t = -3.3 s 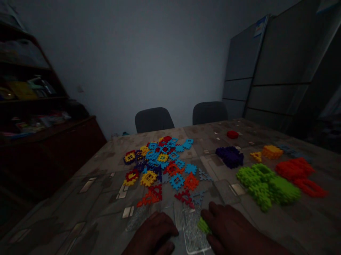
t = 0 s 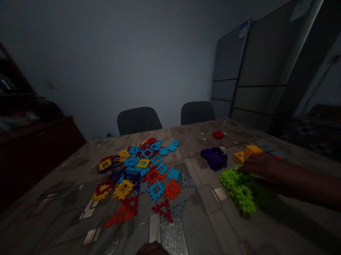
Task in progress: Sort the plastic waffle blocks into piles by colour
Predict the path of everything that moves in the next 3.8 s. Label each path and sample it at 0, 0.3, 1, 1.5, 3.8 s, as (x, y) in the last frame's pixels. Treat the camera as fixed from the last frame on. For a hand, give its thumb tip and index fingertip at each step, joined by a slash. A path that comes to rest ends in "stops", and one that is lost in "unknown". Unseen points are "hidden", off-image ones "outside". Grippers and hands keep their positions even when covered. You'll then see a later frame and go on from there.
red triangular waffle block: (164, 210) (164, 210) (164, 210) (164, 210) (146, 214)

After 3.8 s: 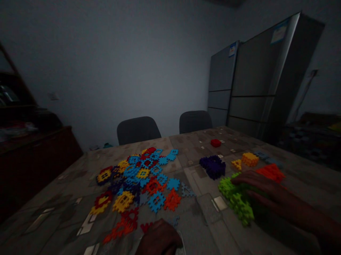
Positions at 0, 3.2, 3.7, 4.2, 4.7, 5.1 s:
blue four-hole waffle block: (156, 202) (168, 236) (161, 245) (162, 245) (162, 245) (159, 246)
solid blue waffle block: hidden (138, 239) (135, 239) (129, 242) stops
orange square waffle block: (172, 200) (155, 210) (152, 212) stops
red triangular waffle block: (147, 227) outside stops
left hand: (172, 238)/(179, 249) (125, 196)/(131, 188) (116, 234)/(126, 225) outside outside outside/(122, 232)
right hand: (246, 194)/(232, 184) (165, 203)/(162, 198) (169, 236)/(158, 228) (172, 224)/(162, 222) (170, 222)/(163, 217) outside/(157, 239)

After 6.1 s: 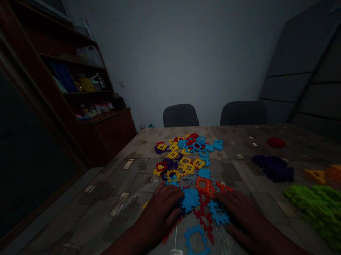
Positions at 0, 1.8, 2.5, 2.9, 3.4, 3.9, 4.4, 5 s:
blue four-hole waffle block: (218, 212) hidden (229, 249) (230, 241) stops
blue four-hole waffle block: (176, 190) (176, 190) (175, 194) (175, 195) (174, 194) (180, 207) (193, 235) (192, 240)
left hand: (177, 209)/(185, 197) (202, 246)/(205, 231) (179, 216)/(186, 193) (171, 211)/(174, 183) (161, 208)/(170, 181) (169, 219)/(186, 189) (174, 208)/(184, 191) (165, 201)/(172, 180)

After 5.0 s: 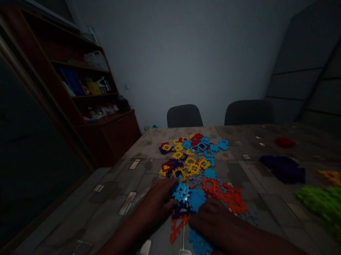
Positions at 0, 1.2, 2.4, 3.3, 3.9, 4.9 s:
blue four-hole waffle block: (200, 241) (243, 243) (236, 238) hidden hidden hidden
blue four-hole waffle block: (182, 192) (182, 194) (179, 193) (223, 242) (242, 247) (241, 244)
left hand: (171, 201)/(177, 180) (169, 200)/(180, 184) (175, 187)/(176, 179) (205, 243)/(209, 221) (173, 199)/(182, 184) (174, 201)/(183, 179)
right hand: (199, 251)/(191, 232) outside/(223, 211) (244, 240)/(220, 210) unknown

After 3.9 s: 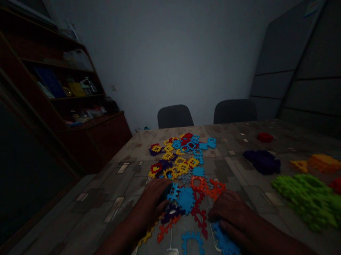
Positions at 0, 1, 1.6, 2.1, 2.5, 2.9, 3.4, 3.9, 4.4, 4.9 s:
blue four-hole waffle block: (173, 193) (172, 192) (183, 198) (228, 235) (229, 239) (223, 238) (227, 233) (231, 241) (229, 237) (230, 245)
solid blue waffle block: (186, 199) (186, 199) (186, 199) (186, 199) (186, 192) (188, 199) stops
left hand: (164, 200)/(171, 184) (165, 202)/(173, 179) (176, 207)/(176, 180) outside/(224, 207) (206, 228)/(206, 198) (193, 204)/(193, 185) (190, 199)/(193, 188) (189, 197)/(193, 188) (189, 200)/(195, 192) (190, 202)/(196, 196)
right hand: (218, 223)/(212, 226) (226, 252)/(207, 214) (233, 202)/(220, 192) (236, 200)/(221, 189) (238, 230)/(217, 207) (222, 248)/(202, 220) (234, 246)/(214, 206) (241, 235)/(214, 227) (238, 244)/(214, 202) outside/(208, 223)

